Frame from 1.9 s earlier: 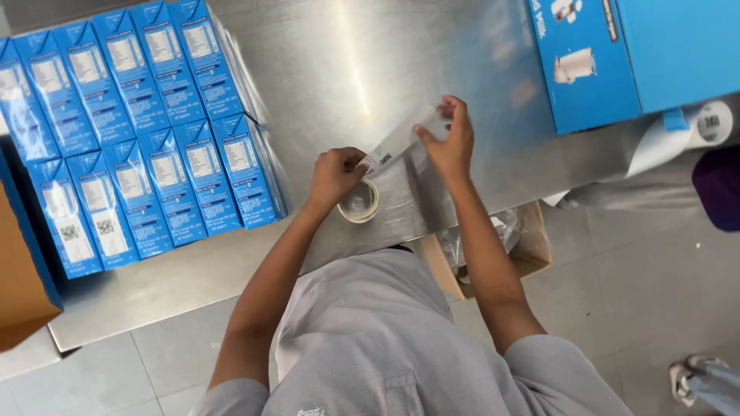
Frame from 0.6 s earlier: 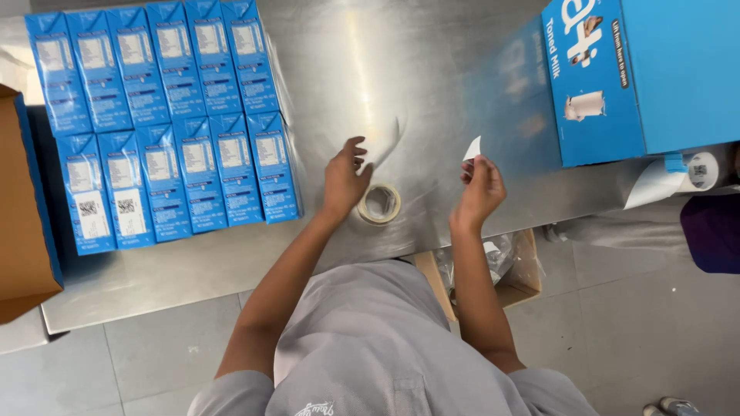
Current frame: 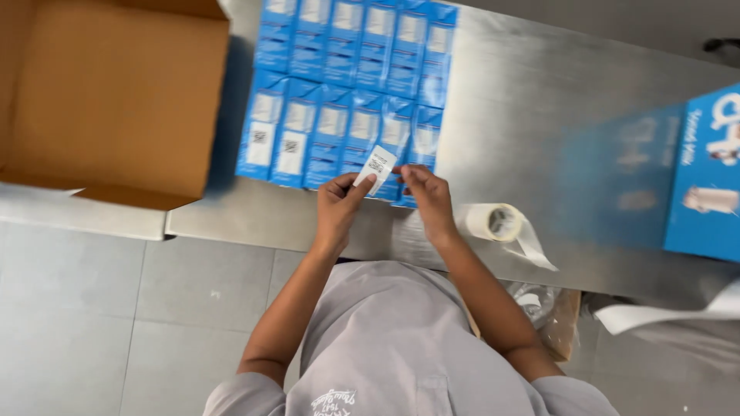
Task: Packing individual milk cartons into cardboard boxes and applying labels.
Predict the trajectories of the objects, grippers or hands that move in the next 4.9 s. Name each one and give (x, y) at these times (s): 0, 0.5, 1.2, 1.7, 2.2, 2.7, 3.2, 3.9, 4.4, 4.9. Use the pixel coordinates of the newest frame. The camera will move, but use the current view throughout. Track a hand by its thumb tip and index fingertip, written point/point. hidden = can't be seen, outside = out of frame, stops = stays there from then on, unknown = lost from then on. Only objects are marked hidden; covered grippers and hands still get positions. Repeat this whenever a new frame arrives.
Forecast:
white label roll with backing strip: (493, 222) (493, 222) (493, 222) (493, 222) (505, 227) (503, 226) (497, 234) (502, 240) (504, 233) (504, 233)
white QR code label: (375, 170) (332, 159) (330, 154) (320, 175) stops
white QR code label: hidden hidden hidden hidden hidden hidden hidden hidden (650, 246) (385, 187)
left hand: (372, 179)/(374, 179) (300, 165)/(305, 181) (307, 170)/(328, 175) (371, 194)/(382, 202) (564, 225)/(557, 206) (535, 256)/(543, 218) (555, 211)/(552, 207) (540, 216)/(556, 213) (563, 212)/(565, 193) (380, 193)/(383, 194)
right hand: (403, 175)/(399, 173) (332, 149)/(339, 147) (318, 146)/(354, 115) (469, 201)/(484, 185) (577, 231)/(578, 229) (614, 225)/(616, 223) (581, 219)/(583, 211) (572, 219)/(572, 215) (658, 261)/(652, 257) (389, 215)/(398, 203)

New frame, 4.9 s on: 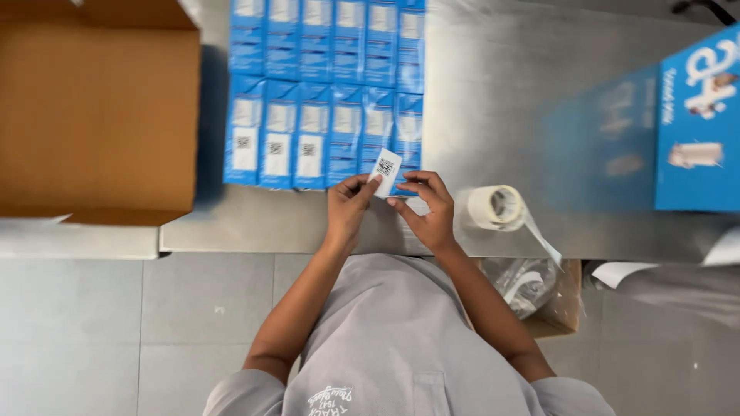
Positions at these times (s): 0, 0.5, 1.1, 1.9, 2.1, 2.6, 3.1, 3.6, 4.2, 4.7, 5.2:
white label roll with backing strip: (496, 208) (496, 208) (496, 208) (496, 208) (484, 210) (469, 219) (450, 233) (461, 240) (471, 236) (479, 234) (491, 226)
white QR code label: (385, 172) (333, 173) (344, 157) (353, 176) stops
left hand: (379, 179)/(382, 181) (324, 180)/(329, 182) (314, 164)/(330, 173) (335, 205)/(354, 202) (357, 204)/(369, 204) (527, 220)/(527, 200) (477, 221)/(493, 209) (550, 217)/(552, 188) (544, 193)/(541, 188) (548, 197)/(547, 193) (564, 188)/(564, 171)
right hand: (392, 199)/(400, 186) (348, 161)/(346, 159) (349, 143)/(355, 142) (363, 201)/(392, 155) (469, 210)/(508, 187) (537, 232)/(553, 216) (591, 183)/(590, 180) (579, 169)/(575, 165) (567, 194)/(571, 188) (560, 197)/(561, 191) (635, 234)/(632, 231)

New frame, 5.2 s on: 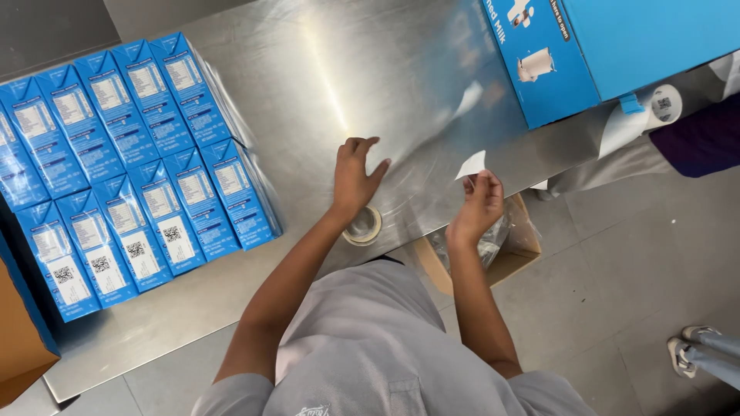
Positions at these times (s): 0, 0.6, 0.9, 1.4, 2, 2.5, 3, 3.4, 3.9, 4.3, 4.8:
white label roll with backing strip: (363, 225) (363, 225) (363, 225) (363, 225) (363, 225) (363, 225) (384, 221) (369, 218) (371, 224) stops
white QR code label: (472, 165) (240, 199) (220, 204) (212, 199) (211, 198) (218, 220) stops
left hand: (385, 159)/(378, 141) (212, 215)/(220, 216) (177, 229)/(191, 234) (167, 226)/(185, 228) (173, 224)/(189, 226) (212, 257)/(230, 257) (366, 207)/(368, 209) (362, 212)/(376, 185) (410, 180)/(405, 169) (402, 174)/(403, 166) (398, 177)/(409, 170)
right hand: (483, 174)/(481, 172) (255, 192)/(247, 201) (196, 192)/(202, 189) (182, 190)/(189, 185) (176, 187)/(201, 165) (220, 241)/(234, 200) (407, 237)/(405, 242) (418, 192)/(418, 189) (414, 171)/(414, 160) (416, 171)/(416, 162) (419, 173)/(417, 169)

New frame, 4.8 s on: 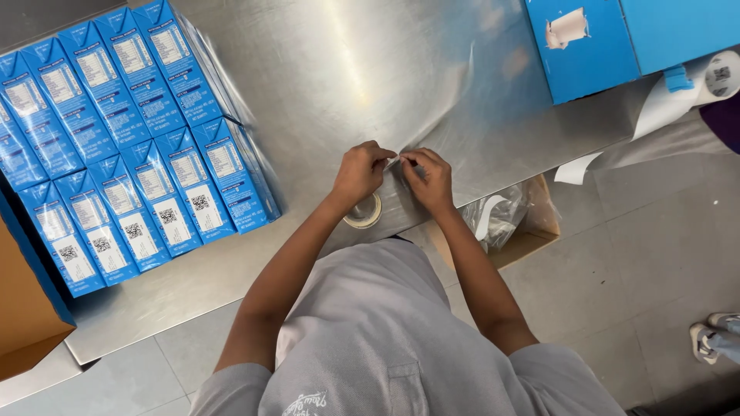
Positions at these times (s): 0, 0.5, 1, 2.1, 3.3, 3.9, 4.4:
white label roll with backing strip: (362, 209) (375, 198) (375, 198) (375, 198) (357, 206) (351, 209) (357, 205)
white QR code label: hidden (512, 151) (246, 181) (221, 185) (219, 200) stops
left hand: (382, 162)/(394, 156) (392, 160)/(389, 144) (212, 204)/(223, 203) (180, 215)/(195, 217) (361, 183)/(362, 171) (369, 172)/(370, 169) (371, 171)/(373, 168)
right hand: (404, 160)/(402, 154) (505, 168)/(504, 168) (242, 215)/(241, 208) (183, 176)/(193, 130) (396, 170)/(397, 159) (376, 178)/(379, 169) (377, 175)/(380, 169)

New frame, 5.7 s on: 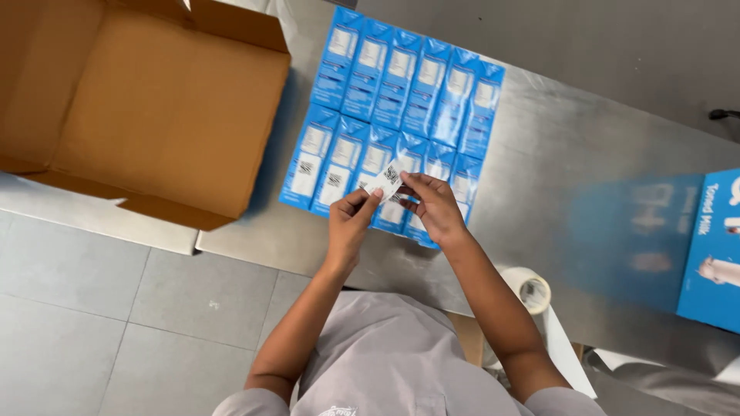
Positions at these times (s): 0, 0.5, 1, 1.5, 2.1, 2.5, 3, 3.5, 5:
white label roll with backing strip: (526, 290) (526, 290) (526, 290) (526, 290) (526, 290) (534, 302) (528, 303) (540, 306) (556, 293)
white QR code label: (386, 181) (351, 90) (351, 77) (356, 107) stops
left hand: (378, 193)/(381, 206) (328, 106)/(353, 112) (331, 95)/(355, 99) (332, 129)/(352, 126) (504, 251)/(509, 261) (584, 316)/(592, 298) (565, 285)/(566, 281) (574, 284)/(572, 282) (448, 218)/(447, 226)
right hand: (410, 173)/(401, 179) (361, 82)/(367, 79) (358, 67)/(370, 59) (345, 107)/(380, 68) (545, 328)/(548, 327) (572, 314)/(571, 307) (580, 297)/(581, 290) (591, 299)/(596, 291) (471, 200)/(463, 199)

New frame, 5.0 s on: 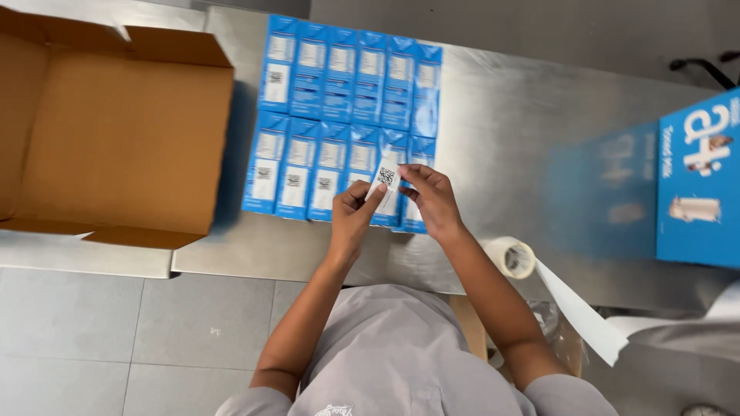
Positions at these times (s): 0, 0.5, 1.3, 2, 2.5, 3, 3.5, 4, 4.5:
white label roll with backing strip: (510, 258) (510, 258) (510, 258) (510, 258) (512, 261) (486, 263) (476, 270) (490, 275) (488, 274)
white QR code label: (384, 181) (320, 92) (324, 84) (338, 120) stops
left hand: (383, 188)/(385, 197) (294, 98)/(317, 103) (300, 89)/(318, 100) (337, 186)/(361, 191) (546, 257)/(540, 250) (534, 240)/(530, 238) (542, 234)/(537, 231) (549, 251)/(550, 240) (546, 253)/(555, 240)
right hand: (407, 171)/(400, 171) (330, 82)/(334, 80) (321, 72)/(349, 61) (429, 199)/(451, 187) (528, 282)/(527, 278) (555, 249)/(557, 243) (549, 262)/(552, 253) (562, 254)/(564, 247) (560, 254)/(559, 251)

